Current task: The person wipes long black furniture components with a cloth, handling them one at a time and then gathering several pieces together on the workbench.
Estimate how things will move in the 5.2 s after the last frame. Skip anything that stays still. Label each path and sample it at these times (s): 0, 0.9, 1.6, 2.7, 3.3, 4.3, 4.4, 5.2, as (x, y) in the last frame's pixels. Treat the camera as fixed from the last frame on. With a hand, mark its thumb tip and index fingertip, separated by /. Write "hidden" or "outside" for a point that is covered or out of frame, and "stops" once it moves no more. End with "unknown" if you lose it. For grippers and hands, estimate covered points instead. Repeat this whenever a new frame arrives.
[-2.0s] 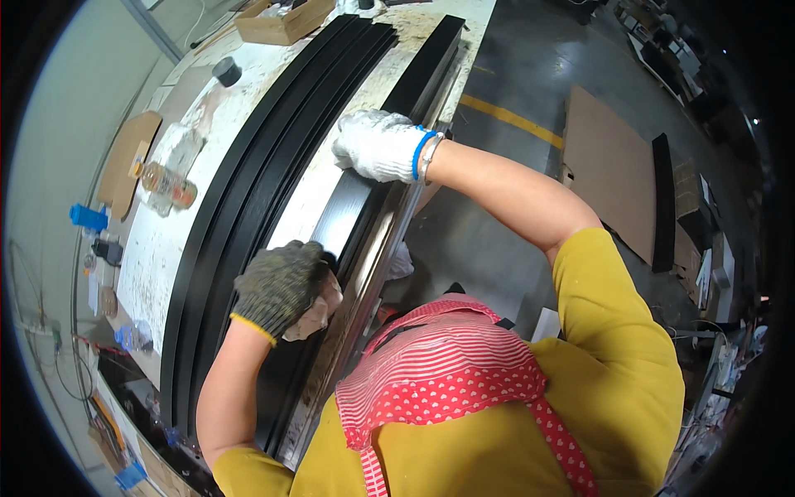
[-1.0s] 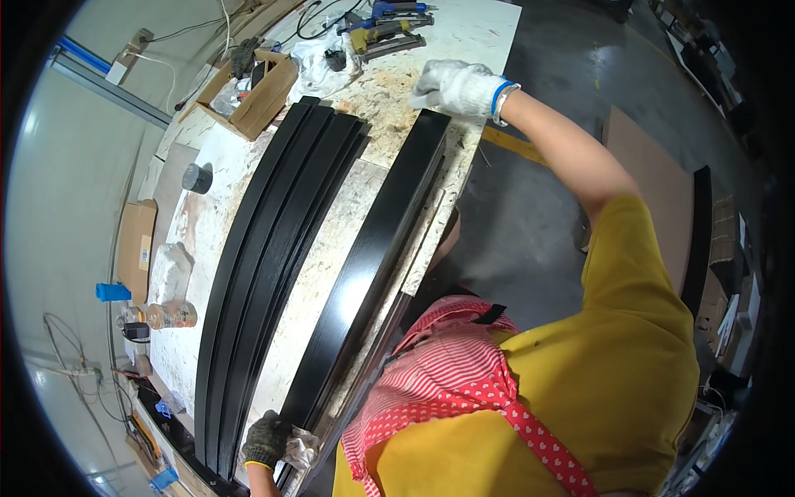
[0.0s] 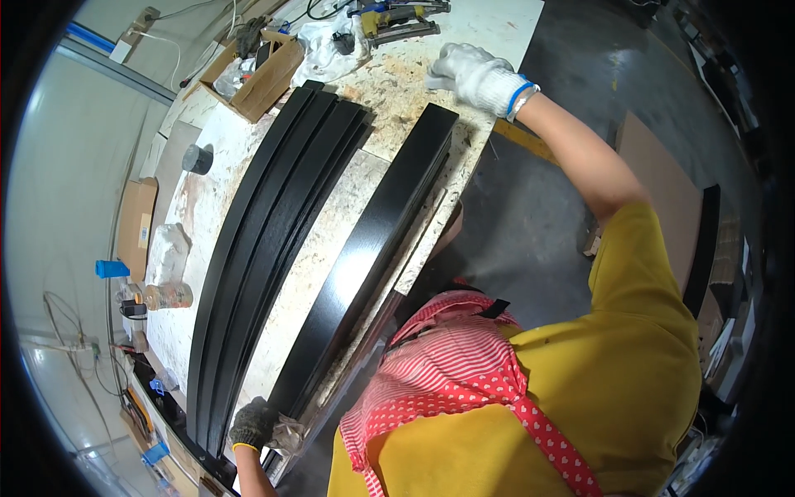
crumpled white cloth: (287, 435) (307, 425) (244, 360) (225, 339) (225, 331) hidden hidden (237, 350)
folded sandpaper piece: (436, 81) (422, 77) (390, 124) (380, 139) (350, 158) (331, 164) (357, 157) (328, 170)
long black wooden slat: (224, 241) (224, 241) (224, 241) (224, 241) (249, 208) (241, 217) (255, 203) (251, 217)
left hand: (268, 413)/(268, 414) (299, 407)/(270, 391) (264, 341)/(245, 325) (216, 324)/(198, 308) (220, 319)/(208, 310) (234, 349)/(223, 333) (224, 339)/(219, 329) (234, 345)/(220, 335)
right hand: (434, 85)/(438, 76) (439, 78)/(432, 64) (410, 139)/(393, 114) (393, 141)/(384, 131) (358, 153)/(354, 151) (331, 159)/(327, 153) (343, 157)/(338, 151) (331, 165)/(327, 157)

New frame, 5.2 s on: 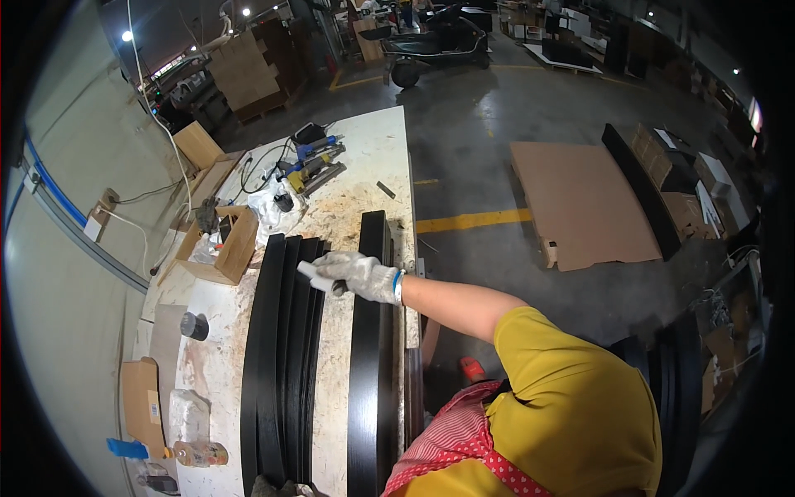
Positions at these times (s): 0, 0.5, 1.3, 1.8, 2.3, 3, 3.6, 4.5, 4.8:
crumpled white cloth: (293, 490) outside outside (382, 475) (383, 494) (398, 348) (377, 341) stops
folded sandpaper piece: (317, 277) (228, 376) (303, 343) (302, 349) (302, 386) (379, 194) (381, 209) (394, 202) (401, 195)
long black wooden slat: (260, 367) (300, 409) (340, 494) (352, 479) (369, 409) (363, 320) (360, 325) (363, 332) (363, 331)
left hand: (288, 484)/(269, 482) outside (359, 496)/(327, 490) (381, 475)/(334, 463) (380, 491)/(343, 486) (396, 346)/(340, 347) (388, 328)/(343, 341) stops
right hand: (318, 270)/(312, 270) (241, 386)/(228, 362) (309, 338)/(298, 332) (305, 342)/(294, 338) (331, 380)/(303, 376) (390, 194)/(376, 191) (391, 206)/(375, 208) (405, 208)/(392, 194) (407, 204)/(399, 191)

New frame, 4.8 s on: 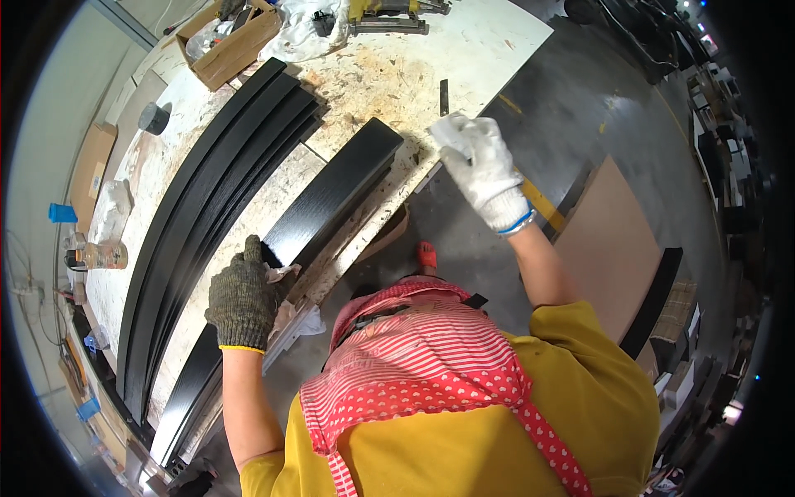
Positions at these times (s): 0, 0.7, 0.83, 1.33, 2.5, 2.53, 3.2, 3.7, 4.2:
crumpled white cloth: (283, 276) (285, 275) (284, 272) (214, 247) (280, 79) (280, 65) (307, 55) (307, 46) (311, 49)
folded sandpaper piece: (446, 133) (423, 142) (391, 165) (474, 176) (424, 65) (421, 60) (377, 31) (331, 7) (332, 11)
long black wooden slat: (281, 245) (281, 247) (279, 247) (207, 188) stops
left hand: (295, 272)/(252, 252) (298, 271)/(255, 249) (298, 269)/(256, 248) (189, 220)/(188, 201) (276, 47)/(270, 48) (274, 41)/(269, 44) (302, 29)/(298, 33) (292, 33)/(294, 32) (295, 43)/(298, 42)
right hand: (442, 151)/(448, 126) (419, 164)/(427, 132) (389, 195)/(394, 162) (479, 175)/(468, 167) (438, 65)/(426, 65) (441, 58)/(428, 59) (384, 33)/(378, 31) (336, 13)/(338, 2) (336, 17)/(334, 6)

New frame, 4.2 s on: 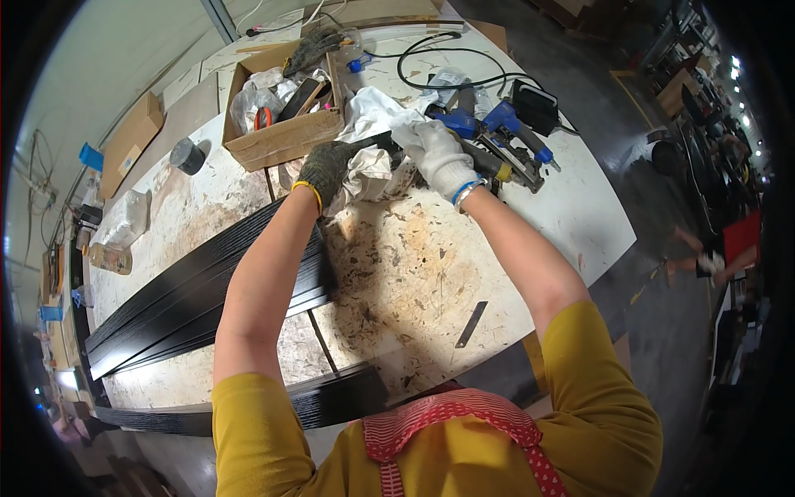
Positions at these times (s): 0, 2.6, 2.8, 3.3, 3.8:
crumpled white cloth: (365, 174) (335, 204) (270, 254) (186, 435) (194, 435)
folded sandpaper piece: (406, 137) (451, 187) (476, 288) (414, 372) (408, 380)
long black wooden slat: (201, 421) (201, 421) (201, 421) (241, 425) (248, 417)
left hand: (350, 159)/(356, 155) (331, 156)/(329, 137) (271, 207)/(271, 188) (184, 410)/(187, 394) (189, 412)/(184, 395)
right hand: (407, 149)/(411, 129) (466, 194)/(452, 188) (497, 287)/(478, 269) (430, 389)/(421, 365) (425, 393)/(407, 368)

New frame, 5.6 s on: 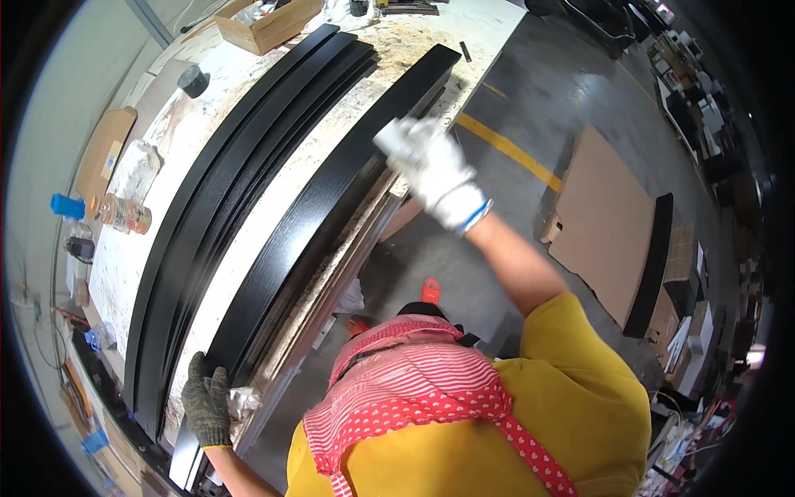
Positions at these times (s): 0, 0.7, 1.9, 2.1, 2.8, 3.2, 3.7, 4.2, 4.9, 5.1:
crumpled white cloth: (244, 401) (213, 446) (201, 478) (200, 475) (186, 484) (184, 483) (177, 483) outside outside outside
folded sandpaper piece: (391, 137) (301, 269) (228, 378) (231, 375) (202, 440) (193, 466) (192, 464) (186, 494) (179, 481) (153, 457)
long black wooden slat: (296, 230) (272, 261) (228, 346) (222, 355) (198, 412) (202, 409) (205, 411) (205, 411) (205, 401) (212, 410)
left hand: (219, 374)/(199, 356) (196, 425)/(185, 410) (184, 460)/(174, 447) (183, 458)/(174, 446) (170, 468)/(161, 456) (172, 468)/(170, 459) (166, 471)/(163, 462) (193, 494)/(190, 486) outside/(207, 481) outside/(208, 481)
right hand: (392, 164)/(395, 135) (313, 276)/(306, 270) (246, 390)/(232, 382) (246, 385)/(236, 373) (214, 448)/(201, 442) (206, 471)/(196, 466) (203, 471)/(193, 466) outside/(186, 493) (176, 478)/(176, 477) (157, 461)/(153, 452)

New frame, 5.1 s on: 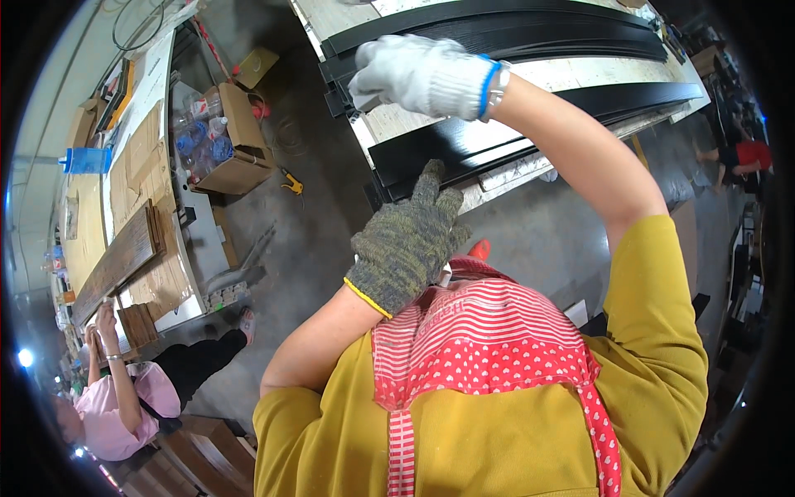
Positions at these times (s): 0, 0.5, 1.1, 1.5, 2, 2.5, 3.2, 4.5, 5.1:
crumpled white cloth: (442, 275) (439, 274) (520, 155) (516, 131) (613, 108) (617, 116) (624, 69) (691, 95) (696, 115)
folded sandpaper piece: (363, 98) (440, 113) (578, 81) (636, 78) (662, 82) (686, 83) (706, 99) (695, 151) (691, 81)
long black wooden slat: (497, 128) (556, 107) (589, 90) (589, 91) (607, 96) (628, 89) (636, 79) stops
left hand: (461, 234)/(450, 198) (450, 244)/(445, 214) (544, 126)/(530, 106) (542, 110)/(524, 98) (628, 101)/(616, 95) (616, 99)/(603, 97) (620, 49)/(614, 50) (694, 88)/(691, 80) (694, 113)/(694, 105)
right hand: (372, 106)/(369, 94) (434, 121)/(439, 112) (582, 83)/(579, 84) (637, 80)/(636, 81) (664, 87)/(662, 86) (685, 85)/(686, 87) (709, 91)/(705, 85) (699, 154)/(695, 152) (697, 98)/(694, 83)

